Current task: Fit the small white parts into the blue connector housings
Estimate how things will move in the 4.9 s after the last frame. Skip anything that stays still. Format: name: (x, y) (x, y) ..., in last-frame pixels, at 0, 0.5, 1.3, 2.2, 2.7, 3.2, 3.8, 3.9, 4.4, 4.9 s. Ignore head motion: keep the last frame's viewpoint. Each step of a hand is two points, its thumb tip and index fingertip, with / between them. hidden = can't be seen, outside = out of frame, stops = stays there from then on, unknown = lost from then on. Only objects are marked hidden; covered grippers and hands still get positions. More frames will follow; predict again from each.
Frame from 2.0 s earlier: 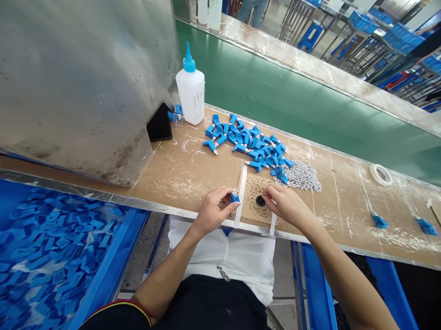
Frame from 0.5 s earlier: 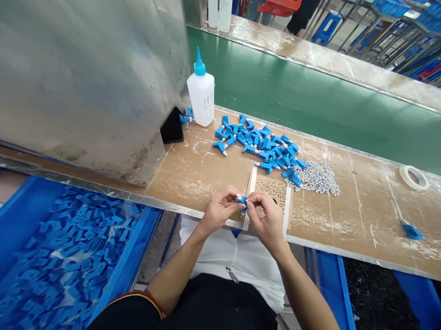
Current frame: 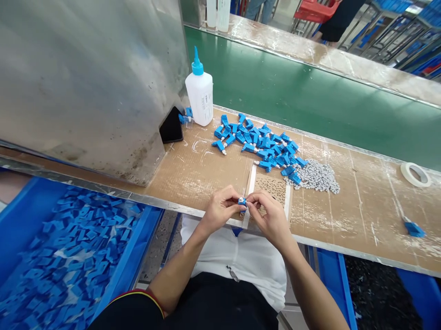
blue connector housing: (242, 202) (252, 201) (372, 216) (403, 219) stops
left hand: (250, 207)/(242, 205) (257, 204)/(253, 198) (265, 168)/(266, 163) (243, 200)/(235, 198) (245, 201)/(238, 199) stops
right hand: (248, 202)/(246, 207) (253, 207)/(251, 202) (372, 213)/(368, 215) (302, 191)/(300, 193) (302, 190)/(303, 194) (300, 193)/(301, 196) (294, 202)/(291, 207) (293, 203)/(292, 207) (294, 204)/(293, 209) (289, 203)/(289, 208)

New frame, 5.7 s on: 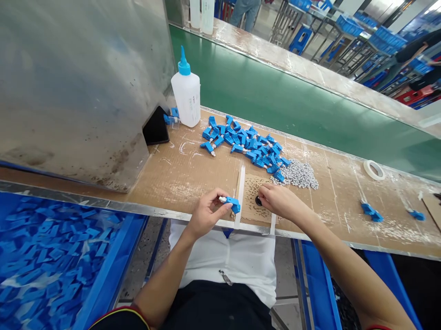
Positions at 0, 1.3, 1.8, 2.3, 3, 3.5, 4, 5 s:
blue connector housing: (233, 204) (232, 207) (233, 208) (244, 209) (353, 211) (370, 215) stops
blue connector housing: hidden hidden hidden hidden hidden (215, 167) (230, 198) (229, 199)
left hand: (232, 203)/(229, 203) (234, 207)/(235, 205) (236, 207)/(239, 207) (250, 214)/(249, 202) (211, 152)/(220, 151) (218, 169)/(218, 170) (233, 202)/(232, 199) (231, 203)/(231, 200)
right hand: (263, 195)/(264, 201) (238, 205)/(238, 210) (240, 206)/(238, 211) (248, 217)/(248, 217) (347, 207)/(352, 216) (306, 195)/(305, 197) (285, 190)/(283, 193) (281, 196)/(280, 200)

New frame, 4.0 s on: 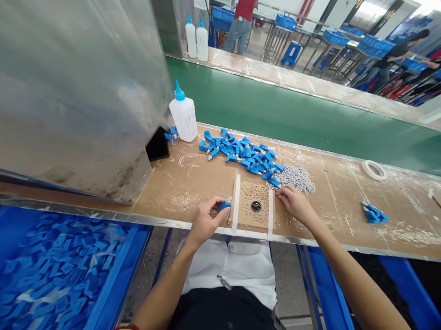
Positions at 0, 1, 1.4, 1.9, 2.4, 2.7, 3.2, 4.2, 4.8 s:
blue connector housing: (225, 205) (222, 206) (221, 207) (219, 207) (218, 208) (218, 210) (215, 209) (236, 211) (360, 216)
left hand: (227, 208)/(227, 206) (225, 210)/(225, 207) (225, 209)/(225, 207) (225, 210)/(225, 207) (224, 208)/(223, 203) (225, 211)/(224, 205) (226, 211)/(224, 207) (238, 211)/(240, 204) (236, 162)/(240, 158)
right hand: (279, 194)/(277, 198) (275, 201)/(276, 205) (276, 200)/(276, 205) (257, 202)/(257, 207) (259, 201)/(258, 206) (233, 208)/(232, 212) (228, 208)/(226, 212) (236, 213)/(234, 214) (351, 212)/(351, 214)

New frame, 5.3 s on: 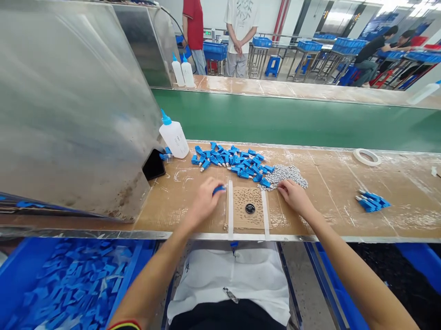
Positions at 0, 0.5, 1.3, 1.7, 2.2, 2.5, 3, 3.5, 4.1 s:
blue connector housing: (218, 189) (221, 217) stops
small white part: hidden hidden hidden hidden (254, 204) (251, 205) (245, 206) (238, 207) (227, 210)
left hand: (221, 189)/(225, 188) (224, 215)/(225, 212) (223, 217)/(225, 214) (223, 217)/(224, 214) (222, 216)/(222, 214) stops
right hand: (279, 188)/(277, 191) (282, 189)/(281, 194) (269, 202)/(271, 206) (268, 203)/(270, 207) (257, 204)/(258, 208) (250, 205)/(252, 209) (249, 207)/(252, 211) (236, 204)/(242, 210) (237, 209)/(242, 218)

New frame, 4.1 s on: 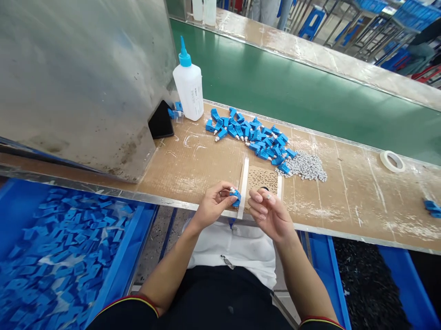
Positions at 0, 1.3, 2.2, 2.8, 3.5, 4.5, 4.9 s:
blue connector housing: (236, 197) (236, 197) (235, 198) (248, 207) (380, 201) (390, 201) (390, 201)
left hand: (239, 197)/(236, 193) (238, 199)/(236, 193) (239, 201)/(236, 200) (258, 208)/(256, 201) (264, 155)/(267, 155) (248, 189)/(236, 183) (246, 188)/(238, 182)
right hand: (268, 194)/(265, 204) (254, 191)/(255, 198) (240, 199)/(239, 204) (252, 210)/(250, 209) (383, 193)/(380, 200) (300, 178)/(297, 183) (299, 180)/(300, 184)

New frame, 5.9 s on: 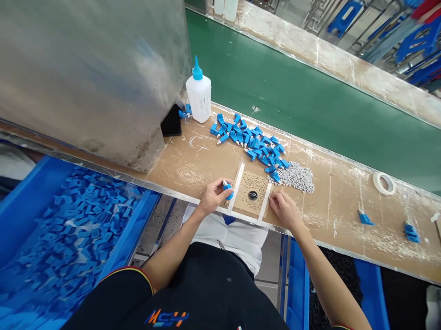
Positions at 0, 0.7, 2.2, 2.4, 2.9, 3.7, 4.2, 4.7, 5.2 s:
blue connector housing: (228, 190) (226, 190) (235, 198) (236, 199) (242, 201) (314, 206) (362, 217) stops
blue connector housing: hidden hidden hidden hidden hidden hidden (250, 164) (245, 189) (238, 191)
left hand: (234, 191)/(232, 185) (231, 188)/(231, 185) (240, 198)/(244, 193) (240, 198)/(244, 193) (245, 203)/(249, 193) (260, 173)/(265, 169) (247, 164)/(247, 163) (246, 188)/(238, 184) (239, 191)/(235, 186)
right hand: (270, 197)/(269, 201) (252, 193)/(252, 198) (240, 196)/(240, 200) (240, 196)/(240, 202) (243, 204)/(244, 201) (309, 205)/(308, 204) (313, 197)/(311, 197) (302, 192)/(298, 195) (300, 196)/(300, 200)

